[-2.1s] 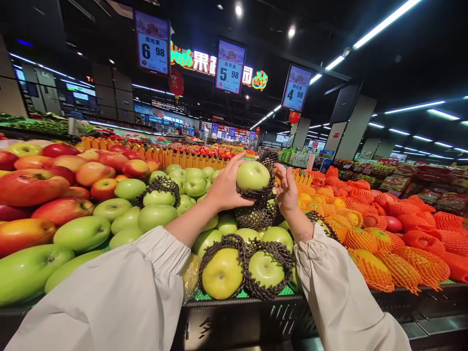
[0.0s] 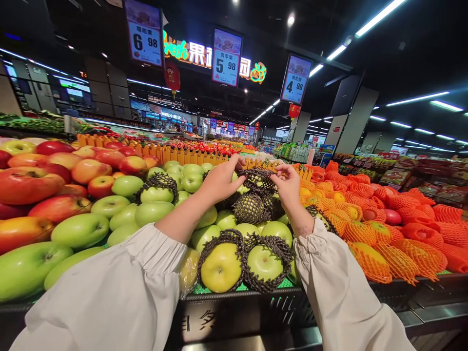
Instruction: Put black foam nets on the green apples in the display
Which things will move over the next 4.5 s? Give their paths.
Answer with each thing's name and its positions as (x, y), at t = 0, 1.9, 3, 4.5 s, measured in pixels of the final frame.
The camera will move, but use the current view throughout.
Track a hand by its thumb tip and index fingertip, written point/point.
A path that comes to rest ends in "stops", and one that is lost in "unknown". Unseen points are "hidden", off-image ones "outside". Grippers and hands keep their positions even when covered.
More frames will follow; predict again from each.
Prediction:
green apple: hidden hidden (250, 178) (260, 174)
black foam net: (258, 181) (263, 175) (256, 186) (269, 176)
right hand: (270, 175)/(276, 170) (253, 182)/(256, 160) (240, 201)/(243, 173) (258, 177)/(271, 163)

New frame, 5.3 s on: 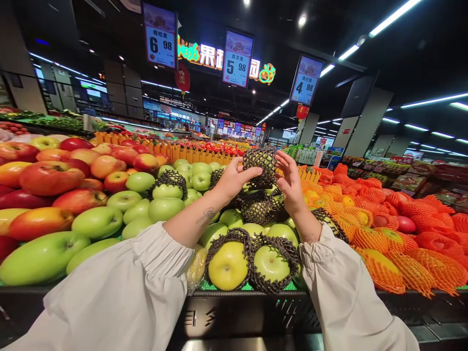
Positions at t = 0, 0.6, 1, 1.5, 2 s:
green apple: (260, 168) (263, 173) (251, 162) (224, 153) (246, 176)
black foam net: (260, 168) (264, 173) (252, 163) (231, 158) (249, 182)
left hand: (263, 169)/(252, 163) (268, 171)/(265, 172) (262, 168)/(246, 157) (234, 169)/(219, 142) (250, 188)/(235, 161)
right hand: (275, 177)/(277, 153) (257, 188)/(266, 169) (256, 185)/(262, 166) (260, 178)/(264, 167) (260, 178)/(264, 168)

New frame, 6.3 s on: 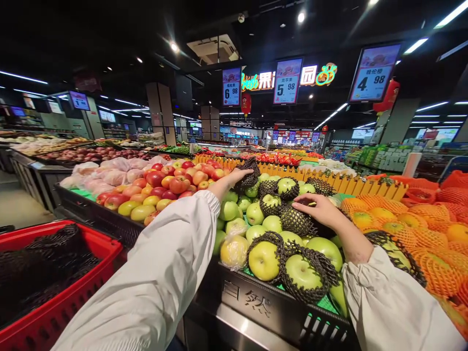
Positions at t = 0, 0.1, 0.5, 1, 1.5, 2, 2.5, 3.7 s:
green apple: hidden hidden (228, 213) (228, 213) (228, 213) (221, 219) (222, 218) (266, 180)
black foam net: hidden (250, 175) (250, 184) (268, 190) (271, 196) (278, 199) (276, 197) (291, 185)
black foam net: hidden (253, 166) (254, 175) (246, 176) stops
right hand: (293, 205)/(293, 204) (292, 205)/(293, 204) (292, 205)/(293, 204) (266, 198)/(269, 180) (279, 191)/(288, 191) (292, 195)/(291, 183) (286, 185)/(283, 184) (304, 186)/(298, 180)

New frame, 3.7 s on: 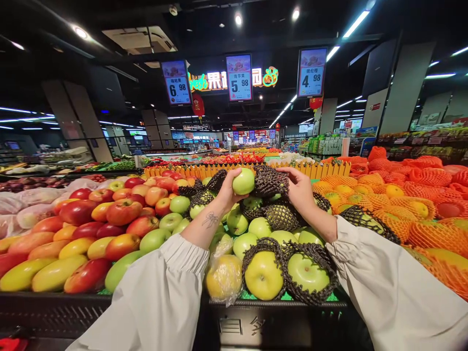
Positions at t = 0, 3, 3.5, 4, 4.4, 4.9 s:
green apple: (244, 181) (258, 196) (253, 192) (263, 191) stops
black foam net: (270, 181) (261, 195) (255, 193) (265, 194) (262, 194) (261, 192)
right hand: (284, 179)/(276, 175) (261, 200)/(260, 179) (265, 200)/(262, 175) (260, 203)/(263, 173) (261, 201)/(266, 173) (261, 207)/(262, 166)

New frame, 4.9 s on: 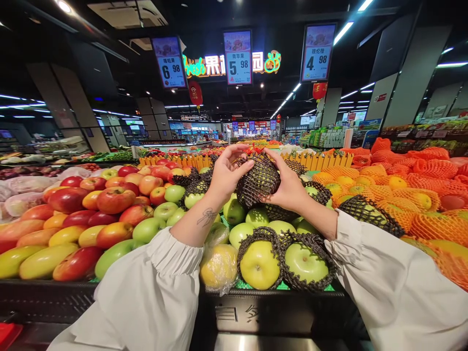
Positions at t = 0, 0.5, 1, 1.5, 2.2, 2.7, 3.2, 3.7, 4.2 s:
green apple: (260, 178) (274, 164) (272, 172) (256, 162) (306, 152) (286, 171) stops
black foam net: (259, 179) (273, 164) (273, 172) (257, 162) (301, 152) (283, 172) stops
black foam net: (208, 173) (208, 173) (208, 173) (208, 173) (208, 173) (208, 173) (213, 169) (216, 167) (226, 156)
left hand: (257, 162)/(247, 148) (262, 165)/(262, 157) (270, 193)/(273, 152) (267, 180)/(251, 148) (255, 157)/(256, 157) (247, 154)/(252, 160) (222, 147)/(228, 158) (230, 163)/(227, 179) (230, 156)/(224, 153)
right hand: (258, 195)/(260, 151) (263, 177)/(277, 149) (267, 174)/(278, 151) (280, 167)/(270, 145) (287, 162)/(312, 139) (284, 185)/(288, 160) (283, 167)/(293, 157) (281, 167)/(289, 154) (281, 166)/(285, 153)

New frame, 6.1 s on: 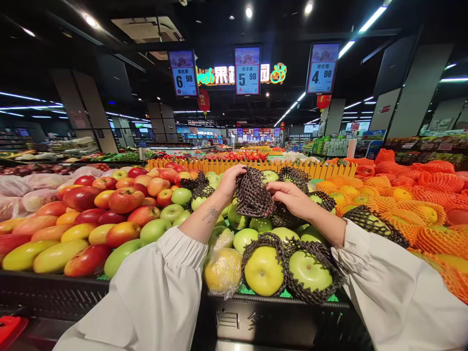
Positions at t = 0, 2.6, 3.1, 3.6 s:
black foam net: (254, 193) (281, 181) (281, 185) (281, 189)
green apple: hidden (231, 170) (249, 161) (260, 173)
left hand: (245, 170)/(247, 171) (237, 181)/(228, 159) (244, 155)/(248, 154) (269, 176)/(260, 169)

